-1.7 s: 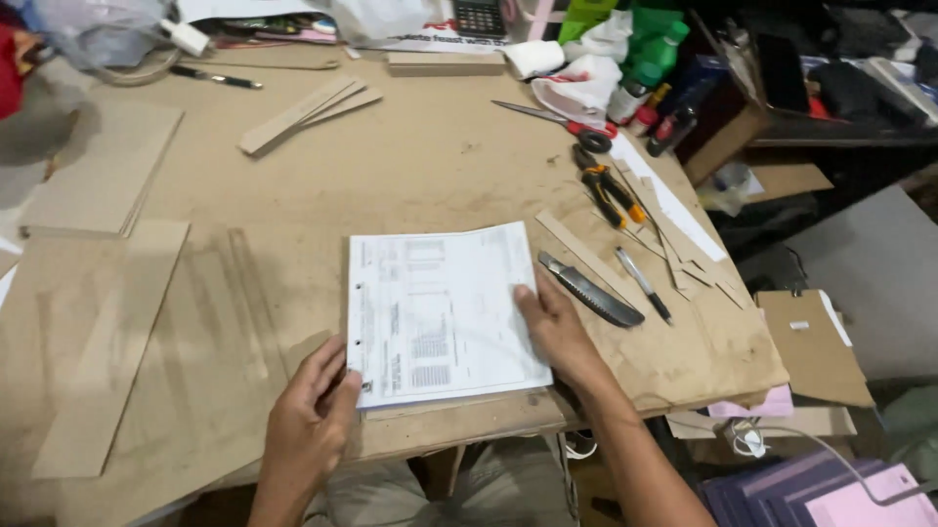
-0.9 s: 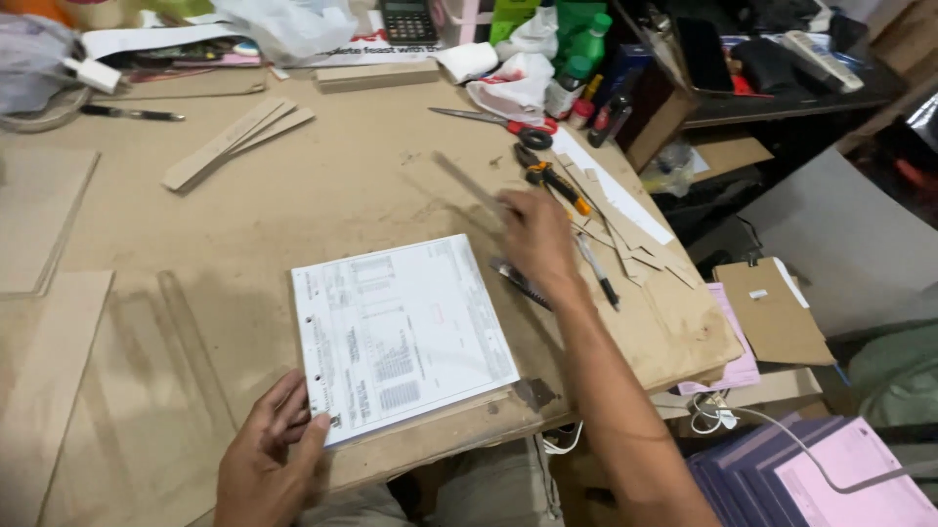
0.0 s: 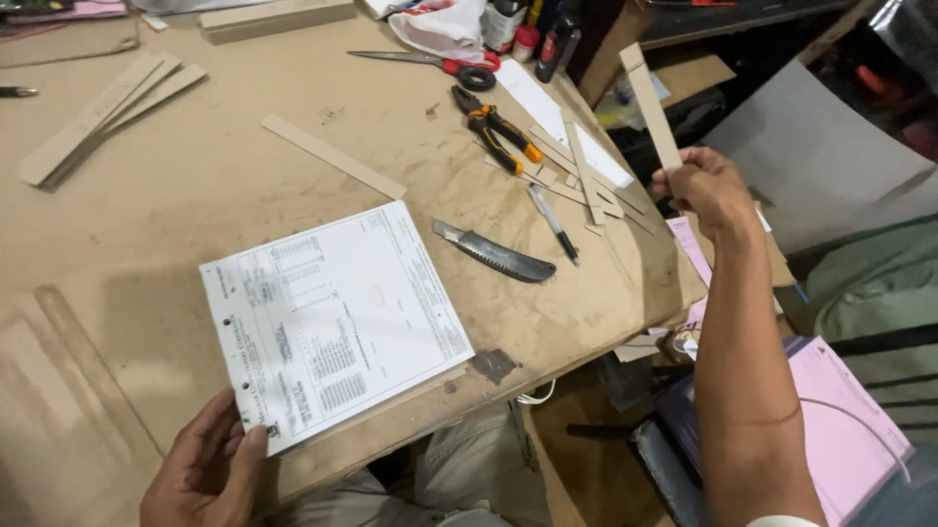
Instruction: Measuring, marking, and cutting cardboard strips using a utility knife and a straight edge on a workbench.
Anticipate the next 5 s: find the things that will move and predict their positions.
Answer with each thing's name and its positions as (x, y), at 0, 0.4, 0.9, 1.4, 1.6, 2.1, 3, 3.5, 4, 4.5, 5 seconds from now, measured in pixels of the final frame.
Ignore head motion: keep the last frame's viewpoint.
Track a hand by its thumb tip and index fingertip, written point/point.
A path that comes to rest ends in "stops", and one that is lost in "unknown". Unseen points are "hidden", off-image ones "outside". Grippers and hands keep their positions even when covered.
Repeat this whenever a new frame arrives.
cardboard strip with pen mark: (651, 108) (649, 165) (648, 166) (630, 183) (630, 150) (629, 153) hidden hidden hidden hidden hidden
long narrow cardboard strip: (575, 165) (590, 168) (599, 170) (592, 183) (582, 166) (587, 160) (662, 120) (597, 162) (586, 168) (608, 138) (371, 161)
narrow cardboard strip: hidden hidden hidden hidden hidden (609, 183) (609, 183) (609, 175) (606, 171) (617, 152) (382, 158)
left hand: (263, 428)/(234, 389) (272, 429)/(238, 387) (267, 431)/(236, 395) (265, 431)/(236, 393) (261, 434)/(236, 395) (263, 432)/(234, 394) (261, 431)/(235, 397) (265, 433)/(232, 397) (260, 438)/(229, 398) (265, 440)/(235, 396) (283, 451)/(238, 393)
right hand: (673, 180)/(670, 163) (645, 209)/(649, 198) (655, 209)/(657, 211) (637, 226)/(646, 222) (633, 200)/(636, 196) (629, 178)/(645, 178) (735, 166)/(730, 171) (627, 206)/(643, 221) (630, 211)/(639, 221) (641, 209)/(648, 205) (426, 174)/(461, 142)

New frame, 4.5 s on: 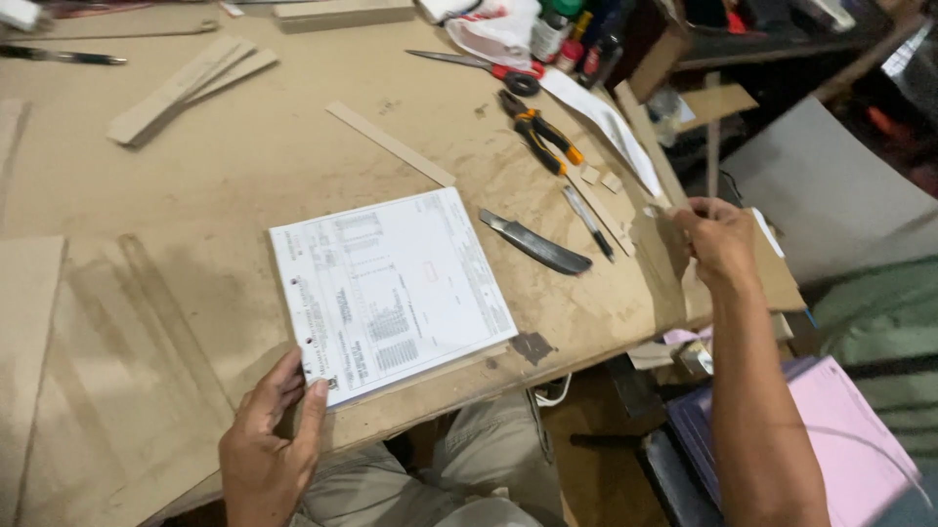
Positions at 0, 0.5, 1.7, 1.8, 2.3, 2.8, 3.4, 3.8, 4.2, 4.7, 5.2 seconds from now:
stack of printed forms: (393, 294) (397, 293) (423, 284) (425, 286) (445, 286) stops
cardboard strip with pen mark: hidden hidden (538, 247) (529, 256) (572, 224) (556, 227) (540, 232) stops
long narrow cardboard strip: (649, 143) (439, 146) (415, 148) stops
narrow cardboard strip: (655, 158) (446, 144) (412, 133) stops
left hand: (323, 390)/(294, 349) (342, 399)/(297, 347) (386, 406)/(315, 321) (395, 411)/(334, 329) (320, 367)/(315, 329) (342, 358)/(352, 324) (361, 357)/(352, 315) (350, 339)/(346, 321) (353, 337)/(349, 344) (365, 337)/(368, 327) (359, 339)/(357, 318)
right hand: (671, 214)/(679, 211) (484, 161)/(513, 136) (519, 291)/(525, 304) (510, 290)/(516, 302) (522, 281)/(546, 282) (528, 284)/(544, 310) (516, 286)/(528, 300) stops

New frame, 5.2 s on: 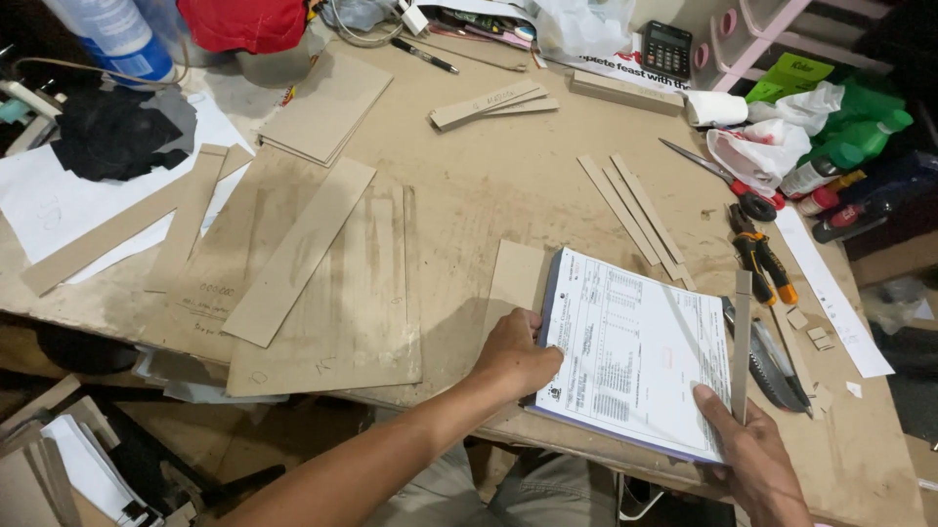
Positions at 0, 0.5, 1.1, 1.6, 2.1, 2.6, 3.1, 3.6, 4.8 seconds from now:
stack of printed forms: (633, 356) (618, 341) (588, 336) (596, 336) (601, 333) (595, 336) (593, 336) (589, 333) (604, 344)
cardboard strip with pen mark: (742, 347) (732, 328) (697, 321) (714, 323) (727, 316) (708, 329) (712, 333) (700, 328) (577, 382)
left hand: (554, 353)/(551, 335) (537, 334)/(521, 290) (504, 357)/(482, 307) (509, 369)/(488, 316) (492, 364)/(499, 316) (470, 377)/(498, 339) (515, 318)/(531, 277) (507, 347)/(524, 285) (610, 437)/(618, 423)
right hand: (697, 386)/(691, 398) (679, 374)/(678, 388) (659, 365)/(652, 384) (665, 367)/(659, 371) (677, 359)/(670, 395) (664, 371)/(662, 380) (668, 375)/(667, 391) (660, 367)/(660, 395) (639, 472)/(618, 452)

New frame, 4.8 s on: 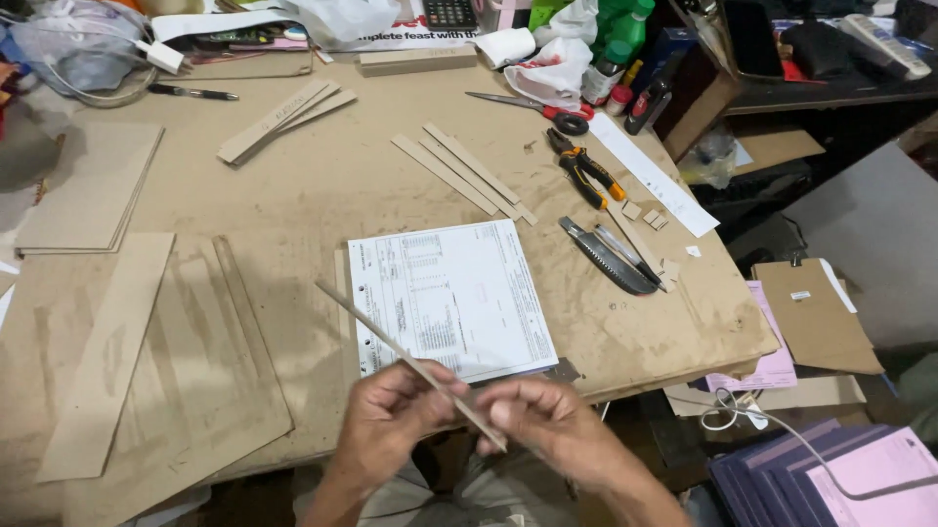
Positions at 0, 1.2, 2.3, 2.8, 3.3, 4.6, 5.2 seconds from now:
cardboard strip with pen mark: (410, 362) (339, 324) (260, 295) (336, 269) (352, 265) (338, 262) (279, 256)
clear pen with black grip: (627, 253) (627, 253) (603, 260) (583, 296) (612, 322) (540, 293) (541, 296)
left hand: (452, 400)/(457, 382) (326, 374)/(342, 354) (241, 271)/(226, 247) (340, 294)/(330, 328) (355, 299)/(341, 337) (351, 304)/(349, 300) (330, 293)/(334, 292)
right hand: (494, 417)/(476, 407) (599, 287)/(594, 270) (618, 267)/(619, 236) (590, 304)/(598, 279) (596, 329)/(598, 311) (528, 310)/(541, 286) (530, 310)/(541, 286)

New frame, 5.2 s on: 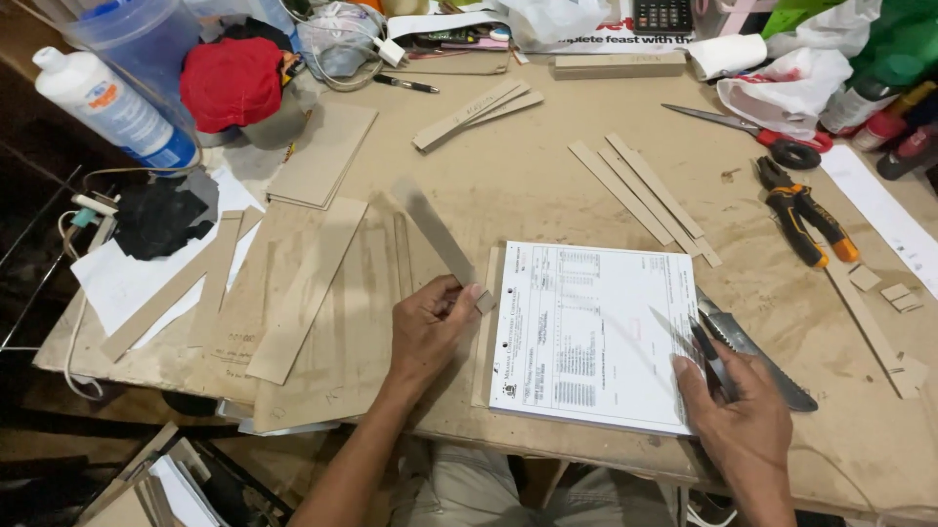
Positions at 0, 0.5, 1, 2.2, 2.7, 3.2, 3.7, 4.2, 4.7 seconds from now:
cardboard strip with pen mark: (441, 244) (467, 243) (418, 259) (497, 275) (492, 261) (497, 269) (497, 264) stops
clear pen with black grip: (709, 359) (714, 358) (716, 358) (713, 357) (703, 357) (700, 357) (548, 308) (520, 295) (519, 297)
left hand: (477, 290)/(479, 289) (462, 308)/(470, 328) (401, 284)/(454, 306) (493, 315)/(497, 283) (499, 314)/(500, 295) (497, 315)/(504, 294) (504, 314)/(505, 289) (500, 317)/(502, 289) (497, 315)/(501, 290)
right hand: (682, 364)/(701, 339) (681, 365)/(707, 346) (683, 365)/(704, 348) (685, 363)/(701, 347) (678, 361)/(698, 343) (673, 363)/(694, 338) (568, 321)/(556, 315) (546, 313)/(526, 303) (546, 310)/(526, 303)

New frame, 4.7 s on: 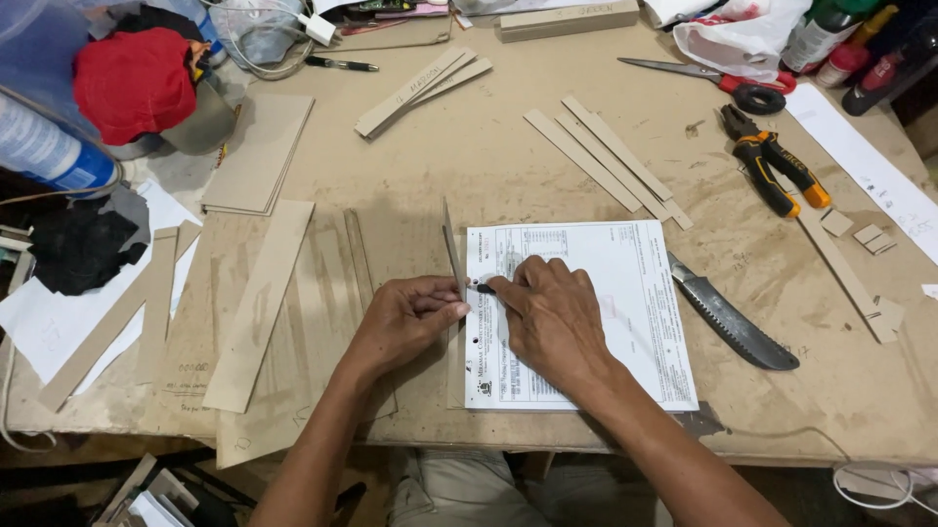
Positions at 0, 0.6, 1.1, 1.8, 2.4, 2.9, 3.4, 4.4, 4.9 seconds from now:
cardboard strip with pen mark: (453, 250) (452, 252) (450, 253) (423, 244) (586, 280) (539, 336) stops
clear pen with black grip: (485, 288) (483, 300) (485, 296) (606, 322) (620, 301) (609, 344) (629, 415) (546, 420) (546, 420)
left hand: (464, 311)/(467, 282) (464, 311)/(466, 284) (463, 311)/(466, 285) (466, 346)/(495, 315) (504, 399)/(492, 356) (461, 373)/(465, 375) (464, 385)/(464, 368) (457, 377)/(460, 369) (458, 378)/(463, 369)
right hand: (515, 299)/(494, 294) (515, 310)/(494, 303) (516, 307)/(495, 301) (559, 327)/(553, 295) (559, 293)/(569, 343) (613, 368)/(615, 310) (579, 408)/(568, 384) (506, 402)/(508, 390) (504, 400)/(508, 390)

